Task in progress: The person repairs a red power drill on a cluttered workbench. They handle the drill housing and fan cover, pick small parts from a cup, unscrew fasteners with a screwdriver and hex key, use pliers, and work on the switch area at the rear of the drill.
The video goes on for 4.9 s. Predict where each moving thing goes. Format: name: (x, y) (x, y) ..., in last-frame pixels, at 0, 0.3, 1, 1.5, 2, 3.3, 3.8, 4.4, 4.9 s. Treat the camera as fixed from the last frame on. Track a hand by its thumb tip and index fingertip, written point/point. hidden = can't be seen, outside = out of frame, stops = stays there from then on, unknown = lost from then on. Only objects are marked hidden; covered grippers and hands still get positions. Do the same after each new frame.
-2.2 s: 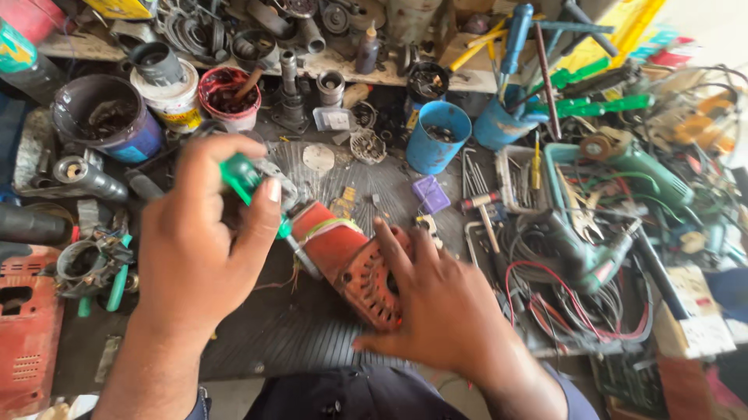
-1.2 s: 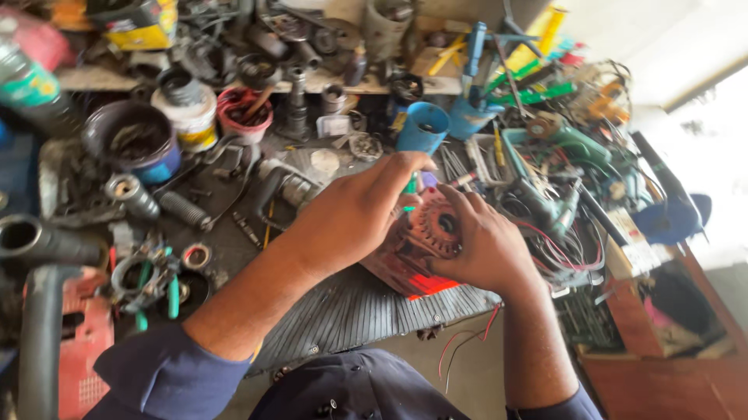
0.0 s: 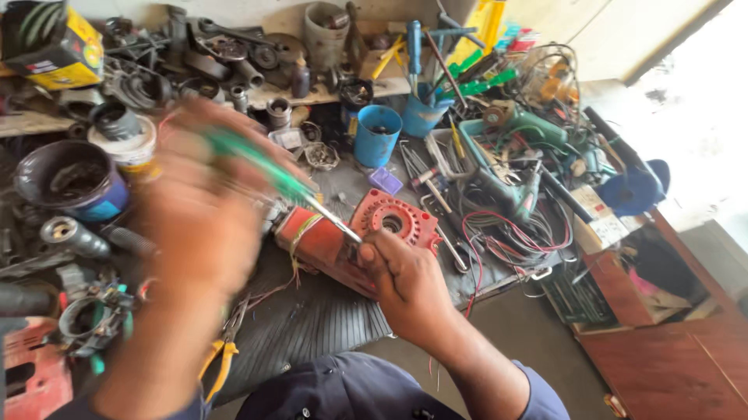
red power drill body: (327, 247) (327, 247) (327, 247) (327, 247) (327, 247) (343, 230) (332, 219) (335, 226) (330, 246)
red vented fan cover: (393, 225) (393, 225) (393, 225) (393, 225) (393, 225) (382, 233) stops
green-handled screwdriver: (280, 181) (288, 210) (358, 241) (386, 238) (382, 238) (351, 202) (339, 199) (351, 182) (249, 232)
left hand: (251, 161)/(229, 125) (265, 213)/(237, 195) (339, 243)/(318, 234) (374, 243)/(363, 230) (367, 235)/(362, 232) (352, 221)/(357, 157) (355, 215)/(344, 157) (374, 187)/(353, 136) (333, 223)/(302, 212)
right hand: (372, 253)/(375, 262) (430, 241)/(416, 235) (433, 232)/(435, 226) (458, 248)/(450, 225) (452, 226)/(461, 220) (381, 283)/(412, 198) (379, 281)/(418, 205) (381, 283)/(435, 199) (442, 261)/(435, 194)

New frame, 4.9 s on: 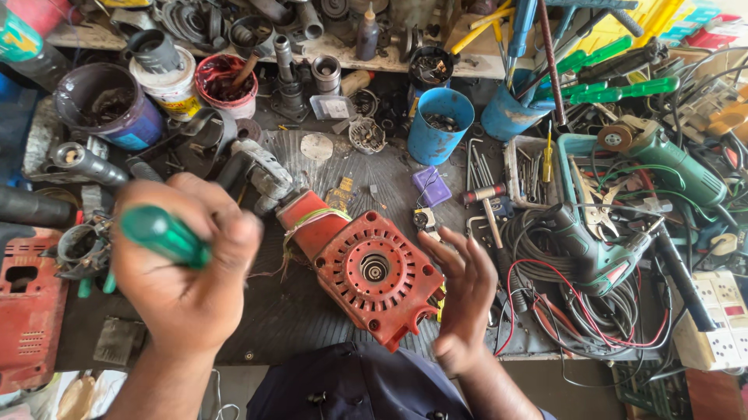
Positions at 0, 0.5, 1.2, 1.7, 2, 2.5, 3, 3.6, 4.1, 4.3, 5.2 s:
red vented fan cover: (375, 273) (379, 279) (389, 369) (269, 367) (260, 352) (236, 295) (272, 302) (239, 288) (170, 287) (157, 312) (122, 376)
green-handled screwdriver: (169, 237) (307, 290) (283, 351) (194, 378) (203, 361) (206, 362) (242, 354) (197, 341) (101, 335) (88, 361) outside
left hand: (296, 247)/(263, 220) (352, 323)/(346, 251) (328, 402)/(327, 332) (215, 387)/(236, 349) (216, 370)/(237, 340) (198, 351)/(203, 337) (232, 349)/(247, 333) (197, 330)/(205, 318) (118, 316)/(128, 312) (103, 339)/(114, 332) (69, 405)/(88, 383)
right hand: (437, 339)/(472, 236) (410, 250)/(360, 215) (430, 346)/(395, 251) (312, 327)/(289, 294) (283, 336)/(270, 290) (300, 270)/(257, 265) (329, 309)/(323, 291) (322, 324)/(328, 304) (311, 315)/(318, 307) (308, 332)/(308, 316) (250, 311)/(253, 298)

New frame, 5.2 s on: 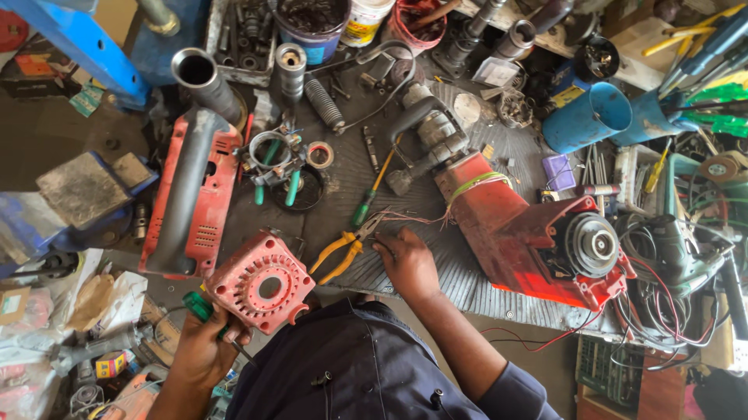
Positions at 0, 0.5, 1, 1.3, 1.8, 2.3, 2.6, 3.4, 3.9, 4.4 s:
red vented fan cover: (263, 283) (271, 286) (268, 290) (281, 284) (268, 294) (296, 277) (367, 265) (697, 260) (714, 189) (658, 180)
green-handled screwdriver: (208, 315) (209, 318) (208, 319) (218, 307) (201, 320) (230, 288) (305, 260) (330, 247) (380, 262) (402, 258)
left hand: (219, 300)/(229, 283) (221, 303)/(234, 290) (222, 305)/(233, 291) (233, 296)/(244, 281) (216, 310)/(231, 293) (249, 289)/(259, 269) (328, 268)/(331, 243) (347, 252)/(335, 219) (370, 275)/(375, 251) (487, 270)/(490, 244)
right hand: (380, 249)/(382, 238) (321, 205)/(321, 190) (416, 216)/(423, 215) (406, 217)/(404, 211) (316, 192)/(306, 182) (353, 255)/(342, 215) (394, 293)/(411, 227) (704, 284)/outside (686, 221)/(714, 210) (597, 303)/(611, 271)

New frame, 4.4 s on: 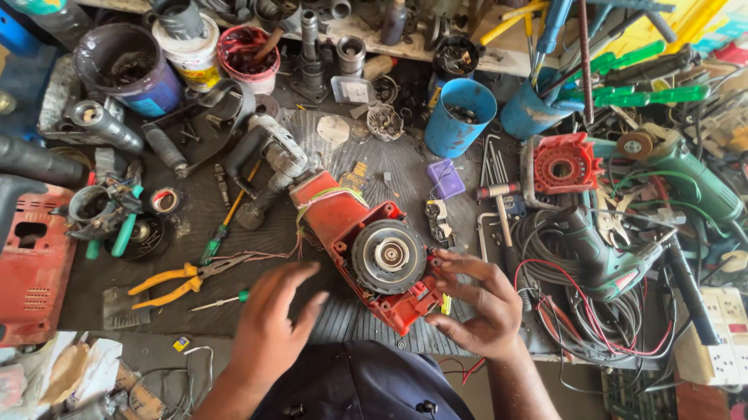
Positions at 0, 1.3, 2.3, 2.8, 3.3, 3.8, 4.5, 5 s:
red power drill body: (353, 233) (335, 256) (326, 285) (348, 262) stops
green-handled screwdriver: (237, 297) (237, 297) (237, 297) (237, 297) (233, 293) (166, 360) (231, 384) (233, 389)
left hand: (320, 296)/(309, 268) (337, 394)/(254, 283) (288, 417)/(230, 324) (272, 350)/(253, 304) (225, 315)/(228, 294) (210, 386)/(214, 332) (255, 403)/(270, 359) (266, 402)/(273, 359)
right hand: (428, 320)/(442, 280) (396, 395)/(394, 318) (337, 336)/(325, 312) (364, 312)/(343, 296) (356, 352)/(338, 320) (307, 372)/(309, 332) (311, 362)/(315, 338) (308, 362)/(314, 338)

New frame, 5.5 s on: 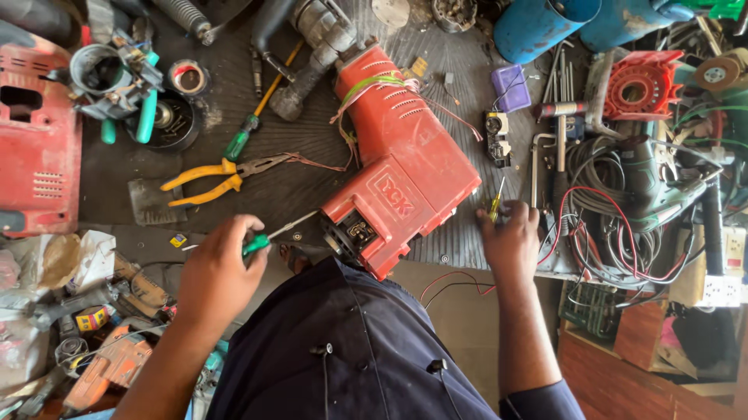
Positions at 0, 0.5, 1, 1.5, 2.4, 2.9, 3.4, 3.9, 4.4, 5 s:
green-handled screwdriver: (259, 241) (261, 223) stops
small yellow screwdriver: (496, 205) (426, 264) (329, 270) (339, 266) (340, 266) (342, 271) (340, 264) (340, 253) (342, 260) (337, 261)
left hand: (262, 246)/(254, 228) (319, 273)/(315, 246) (337, 275)/(327, 262) (350, 267)/(339, 254) (352, 267)/(338, 255) (347, 272)/(337, 260) (350, 269)/(336, 256) (338, 269)/(328, 257) (352, 268)/(338, 251) (348, 267)/(335, 253)
right hand: (484, 212)/(506, 205) (437, 268)/(435, 264) (373, 273)/(378, 244) (368, 275)/(372, 248) (368, 274)/(373, 245) (368, 274)/(374, 245) (368, 273)/(375, 241) (366, 267)/(367, 240) (366, 268)/(366, 246) (365, 267)/(366, 246)

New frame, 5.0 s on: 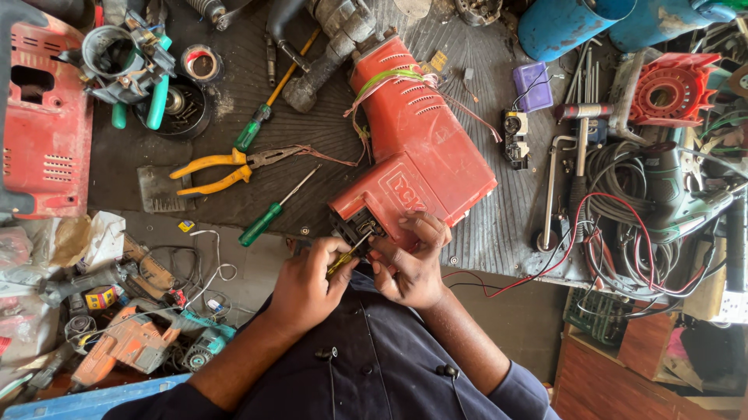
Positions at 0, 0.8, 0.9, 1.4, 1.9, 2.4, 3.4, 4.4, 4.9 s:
small yellow screwdriver: (345, 257) (310, 239) (315, 240) (356, 252) (337, 251) (323, 268) (281, 276) (285, 180) (261, 193)
left hand: (355, 263)/(343, 248) (327, 247)/(317, 231) (333, 246)/(323, 231) (359, 252)/(362, 235) (339, 260)/(336, 243) (330, 276)/(320, 267) (306, 256)/(300, 267) (273, 198)/(283, 165) (215, 208)/(208, 188)
right hand: (373, 264)/(375, 243) (372, 266)/(375, 250) (372, 266)/(374, 249) (369, 265)/(372, 250) (370, 266)/(373, 247) (375, 265)/(402, 245) (385, 284)/(405, 269) (385, 267)/(437, 257) (384, 257)/(425, 249)

